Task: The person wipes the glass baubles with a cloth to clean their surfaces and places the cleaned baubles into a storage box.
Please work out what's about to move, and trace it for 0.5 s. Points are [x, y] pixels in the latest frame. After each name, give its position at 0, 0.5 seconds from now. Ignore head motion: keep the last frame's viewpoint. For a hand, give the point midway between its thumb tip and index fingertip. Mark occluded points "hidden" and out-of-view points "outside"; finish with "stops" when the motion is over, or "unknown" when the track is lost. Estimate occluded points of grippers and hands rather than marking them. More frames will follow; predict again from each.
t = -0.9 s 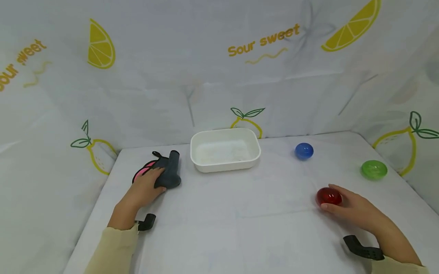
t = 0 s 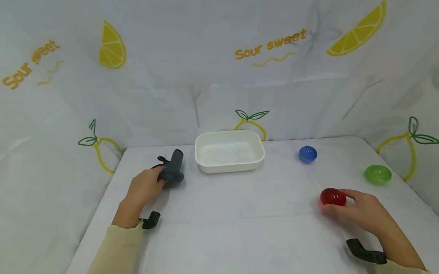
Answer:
dark gray and pink cloth: [169, 169] [196, 161]
red glass bauble: [333, 199] [284, 172]
left hand: [171, 175] [195, 155]
right hand: [341, 201] [285, 172]

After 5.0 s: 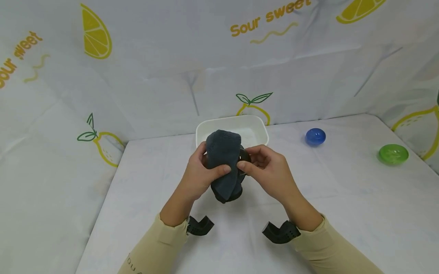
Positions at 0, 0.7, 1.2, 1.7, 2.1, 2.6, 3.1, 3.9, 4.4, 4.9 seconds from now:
left hand: [231, 152] [224, 148] [232, 154] [230, 153] [223, 144] [227, 147] [226, 150] [232, 153] [225, 151] [233, 153]

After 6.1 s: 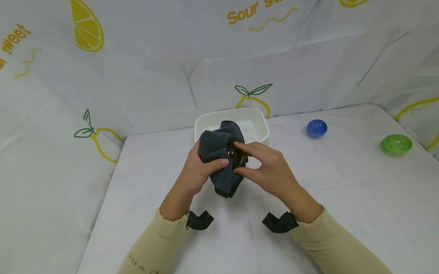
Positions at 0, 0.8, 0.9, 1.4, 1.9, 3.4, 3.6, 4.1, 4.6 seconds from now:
right hand: [241, 159] [243, 156] [243, 156] [244, 153] [243, 155] [246, 149] [247, 149] [249, 148] [245, 151]

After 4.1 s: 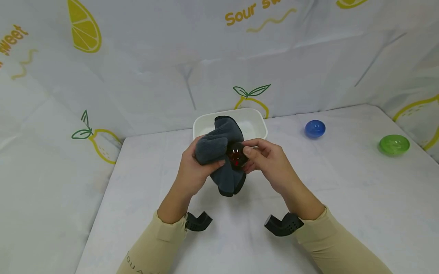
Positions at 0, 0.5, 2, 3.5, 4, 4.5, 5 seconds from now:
right hand: [247, 148] [243, 152] [244, 159] stops

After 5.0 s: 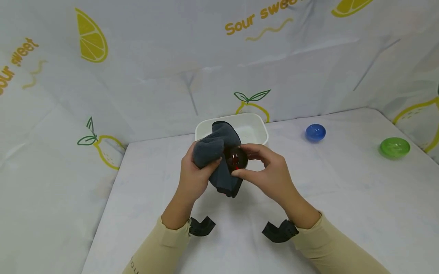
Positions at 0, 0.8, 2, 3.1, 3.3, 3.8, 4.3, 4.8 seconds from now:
left hand: [222, 150] [232, 156] [232, 154] [230, 156] [228, 155] [226, 154] [229, 153] [222, 149]
right hand: [242, 161] [249, 151] [247, 156] [244, 157] [248, 159] [246, 166] [241, 161] [238, 157]

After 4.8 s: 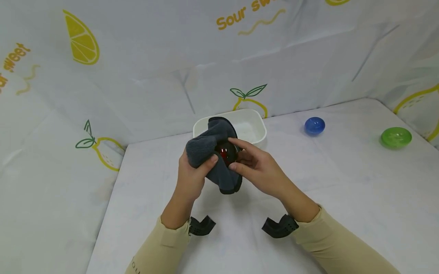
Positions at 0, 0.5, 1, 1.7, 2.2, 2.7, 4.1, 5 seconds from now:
dark gray and pink cloth: [211, 151] [209, 149] [217, 154] [212, 153] [217, 154] [220, 153] [217, 153] [216, 154]
red glass bauble: [226, 154] [228, 154] [235, 153] [229, 154] [234, 155] [237, 151] [234, 155] [233, 154]
left hand: [217, 147] [215, 147] [226, 154] [222, 151] [225, 155] stops
right hand: [234, 154] [236, 152] [239, 149] [235, 156] [239, 154] [242, 151] [243, 153] [238, 157]

